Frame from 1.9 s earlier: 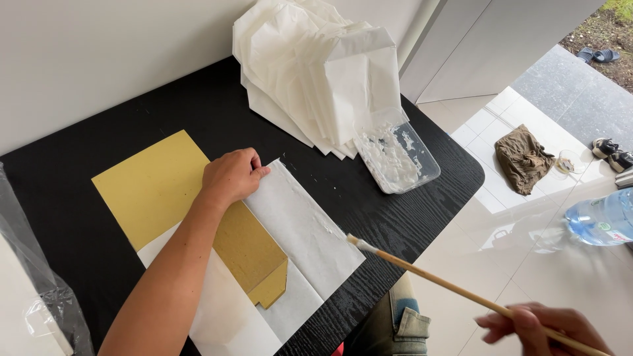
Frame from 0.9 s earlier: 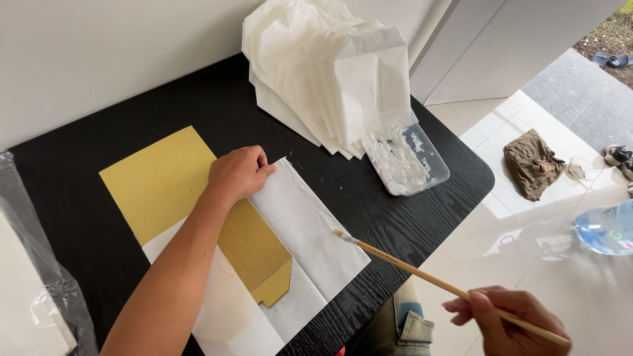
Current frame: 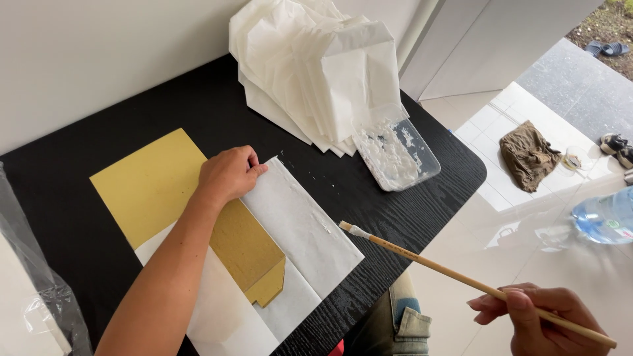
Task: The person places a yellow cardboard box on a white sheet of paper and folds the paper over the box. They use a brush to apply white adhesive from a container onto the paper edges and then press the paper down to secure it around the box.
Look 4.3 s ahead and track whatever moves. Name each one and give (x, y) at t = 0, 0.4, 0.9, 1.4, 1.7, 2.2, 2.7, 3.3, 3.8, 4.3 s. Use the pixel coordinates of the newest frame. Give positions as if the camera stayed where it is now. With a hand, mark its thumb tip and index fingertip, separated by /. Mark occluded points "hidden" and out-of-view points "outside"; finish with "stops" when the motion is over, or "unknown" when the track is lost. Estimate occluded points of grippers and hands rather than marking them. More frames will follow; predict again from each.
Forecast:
long wooden glue brush: (477, 285) (433, 269) (481, 315) (481, 290) (439, 290) (458, 303) (455, 300) (430, 225) (434, 242) (401, 230)
right hand: (514, 282)/(507, 293) (462, 269)/(463, 283) (510, 311)/(504, 328) (520, 309)/(511, 304) (461, 302)/(453, 299) (493, 320)/(484, 319) (498, 321)/(489, 323) (449, 232)/(439, 228) (447, 246)/(439, 250) (413, 238)/(406, 235)

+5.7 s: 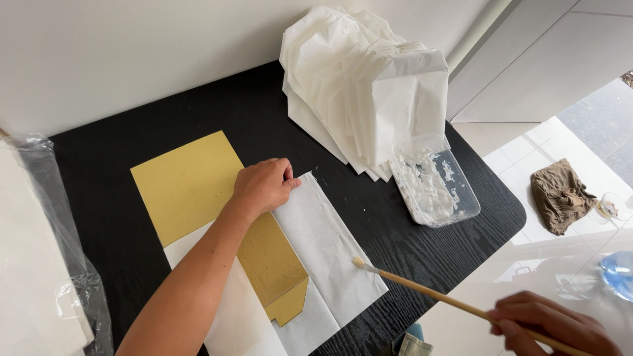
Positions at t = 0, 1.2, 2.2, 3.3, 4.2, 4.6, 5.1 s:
long wooden glue brush: (471, 310) (398, 212) (422, 265) (542, 289) (473, 234) stops
white paper sheet: (282, 277) (284, 274) (283, 273) (284, 271) (296, 279) (285, 276) (283, 281)
left hand: (297, 179)/(284, 185) (296, 179)/(286, 185) (292, 178)/(287, 185) (292, 179)/(289, 183) (270, 175)/(268, 186) (266, 303)/(213, 270) (261, 296)/(224, 268)
right hand: (495, 319)/(485, 323) (416, 221)/(409, 216) (438, 280)/(429, 271) (580, 316)/(562, 314) (420, 315)/(416, 310) (369, 334)/(400, 292) (421, 312)/(405, 314)

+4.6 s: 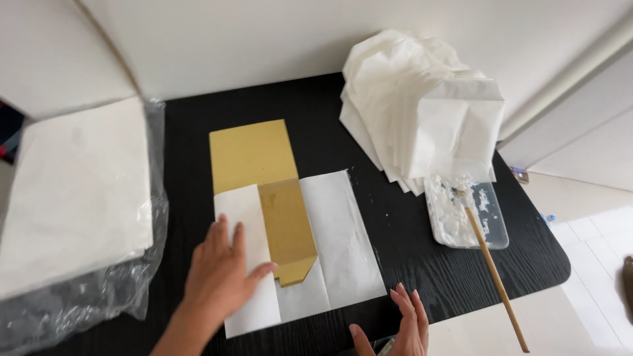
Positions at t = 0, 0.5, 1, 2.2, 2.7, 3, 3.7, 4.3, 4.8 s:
white paper sheet: (295, 250) (291, 252) (291, 246) (289, 250) (296, 252) (288, 253) (267, 255) (269, 251) (270, 250)
left hand: (274, 268)/(241, 227) (271, 259)/(249, 229) (264, 261)/(255, 228) (256, 257)/(226, 213) (271, 266)/(230, 212) (274, 269)/(233, 210) (272, 282)/(241, 211) (282, 283)/(232, 216) (271, 292)/(257, 252)
right hand: (353, 323)/(393, 297) (412, 326)/(396, 322) (396, 317)/(386, 307) (401, 253)/(357, 238) (375, 210)/(332, 207) (359, 199)/(320, 196) (279, 208)/(274, 189) (272, 222)/(270, 193) (292, 280)/(282, 236)

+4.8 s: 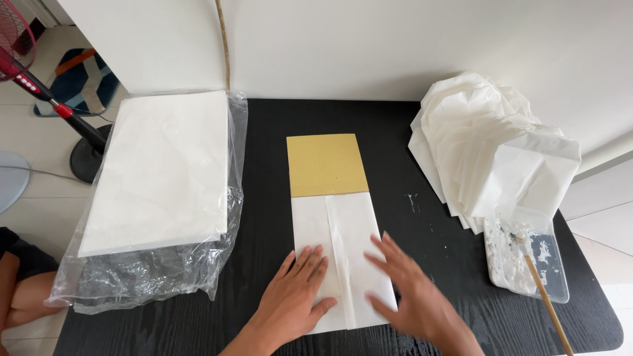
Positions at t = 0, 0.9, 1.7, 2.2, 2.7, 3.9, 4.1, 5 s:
white paper sheet: (339, 259) (340, 258) (343, 260) (352, 260) (347, 257) (343, 262) stops
left hand: (336, 299)/(325, 259) (342, 309)/(330, 257) (332, 284)/(332, 257) (327, 272)/(328, 248) (339, 275)/(320, 209) (325, 221)/(327, 201) (326, 221)/(330, 200) (339, 252)/(336, 215)
right hand: (367, 293)/(365, 250) (365, 320)/(363, 318) (403, 297)/(399, 296) (452, 291)/(432, 288) (412, 219)/(379, 205) (326, 229)/(340, 201) (321, 239)/(334, 206) (342, 339)/(358, 285)

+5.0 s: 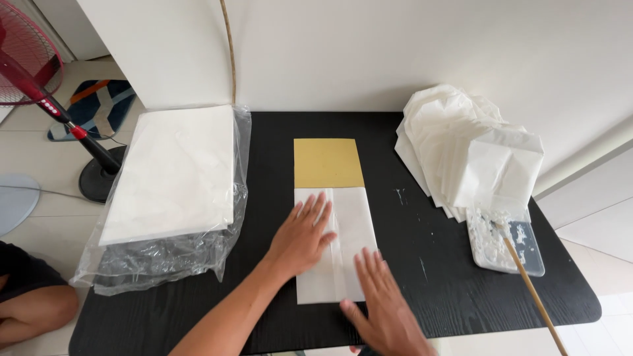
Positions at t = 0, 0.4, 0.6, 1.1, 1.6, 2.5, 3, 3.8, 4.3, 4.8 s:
left hand: (335, 234)/(332, 202) (325, 308)/(308, 265) (316, 318)/(297, 272) (301, 273)/(300, 239) (302, 338)/(298, 247) (332, 297)/(314, 249) (312, 262)/(319, 228) (321, 243)/(324, 224) (308, 260)/(313, 237) (315, 235)/(315, 222)
right hand: (339, 310)/(352, 262) (346, 330)/(373, 283) (359, 328)/(375, 282) (380, 284)/(374, 255) (362, 319)/(375, 254) (355, 290)/(344, 251) (355, 266)/(346, 237) (353, 255)/(355, 229) (359, 264)/(353, 249) (347, 241)/(348, 239)

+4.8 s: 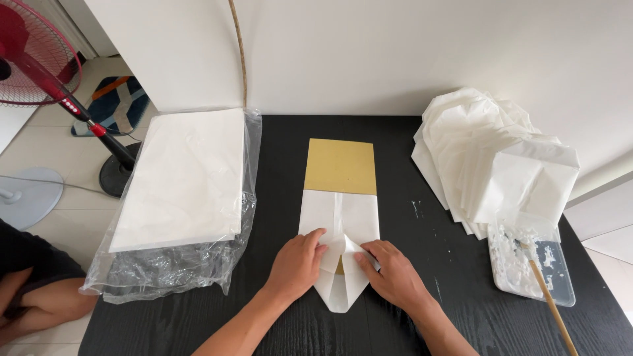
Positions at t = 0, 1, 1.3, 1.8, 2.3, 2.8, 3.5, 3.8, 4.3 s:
white paper sheet: (339, 247) (338, 237) (339, 237) (338, 236) (339, 234) (342, 235) (343, 228) (341, 225) (341, 221)
flat yellow cardboard box: (341, 189) (339, 181) (341, 182) (339, 181) (341, 180) (343, 181) (341, 175) (339, 173) (339, 169)
left hand: (324, 248)/(324, 233) (350, 237)/(336, 209) (351, 230)/(338, 212) (354, 234)/(337, 212) (328, 237)/(329, 222) (336, 220)/(329, 222) (337, 210)/(329, 198) (339, 205)/(332, 196) (335, 201)/(327, 191)
right hand: (357, 256)/(359, 253) (345, 247)/(350, 241) (348, 241)/(347, 237) (339, 265)/(353, 233) (350, 248)/(352, 240) (352, 226)/(353, 230) (349, 213)/(355, 219) (346, 208)/(349, 215) (346, 204)/(349, 205)

